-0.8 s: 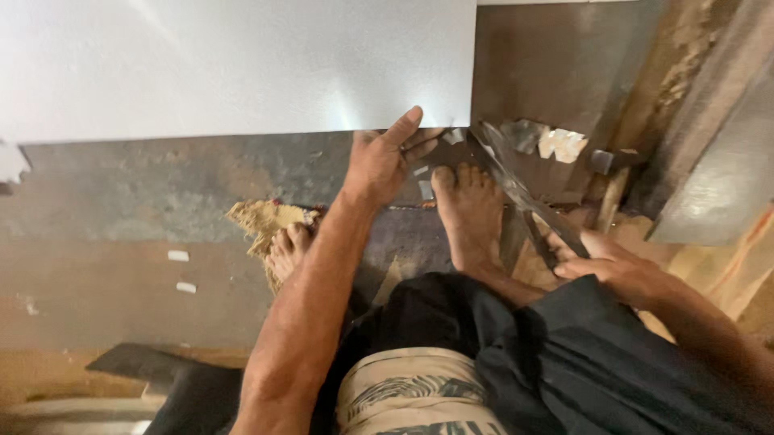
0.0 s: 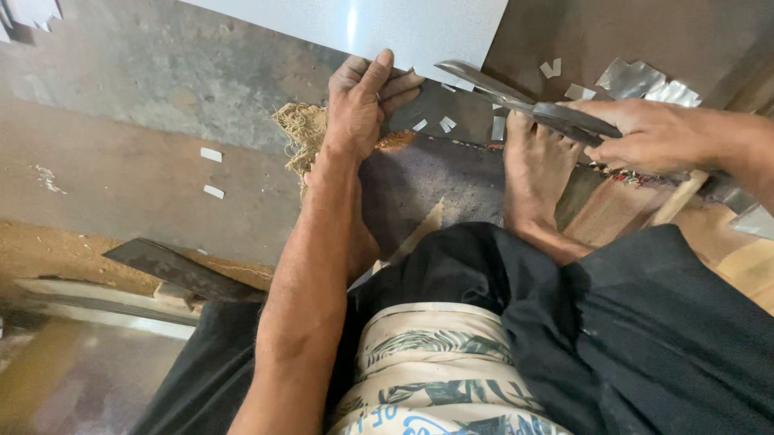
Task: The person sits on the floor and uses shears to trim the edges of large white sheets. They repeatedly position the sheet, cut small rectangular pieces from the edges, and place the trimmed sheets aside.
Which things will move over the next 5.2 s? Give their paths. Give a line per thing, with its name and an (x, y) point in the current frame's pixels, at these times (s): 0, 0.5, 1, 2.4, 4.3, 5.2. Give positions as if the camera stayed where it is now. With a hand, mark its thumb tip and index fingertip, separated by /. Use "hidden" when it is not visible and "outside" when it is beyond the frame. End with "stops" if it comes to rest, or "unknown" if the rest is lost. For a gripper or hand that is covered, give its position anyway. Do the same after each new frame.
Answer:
large white metal sheet: (357, 27) (370, 27) (376, 35) outside outside outside
large dark metal shears: (532, 106) (530, 100) (523, 98) (642, 114) stops
left hand: (382, 56)/(391, 64) (386, 54)/(396, 61) (386, 57)/(399, 59) (512, 10)/(517, 23) outside (498, 7)/(506, 23)
right hand: (593, 157)/(561, 119) (606, 148)/(568, 112) (572, 125)/(586, 119) (596, 55)/(598, 39) unknown

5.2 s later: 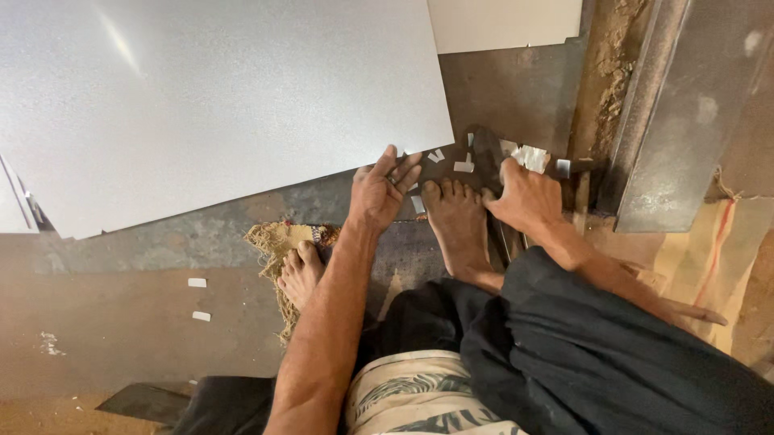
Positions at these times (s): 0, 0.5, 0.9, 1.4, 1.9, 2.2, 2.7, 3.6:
large white metal sheet: (224, 91) (251, 95) (253, 107) (248, 119) (253, 126) (260, 132) (252, 126) (265, 104)
small notched metal template: (518, 155) (511, 145) (504, 137) (462, 138) hidden hidden hidden (482, 158)
thin metal scriber: hidden hidden hidden hidden (476, 113) (464, 127) (460, 124) hidden
left hand: (388, 147)/(398, 155) (400, 130)/(414, 138) (414, 130)/(423, 132) (428, 124)/(434, 150) (423, 127)/(438, 144) (423, 130)/(439, 139) (418, 131)/(426, 148) (414, 135)/(428, 146)
right hand: (485, 193)/(509, 178) (504, 159)/(511, 141) (514, 137)/(515, 128) (460, 132)/(474, 129) (492, 116)/(487, 114) (476, 129)/(470, 125) (465, 119)/(466, 120) (568, 115)/(568, 111)

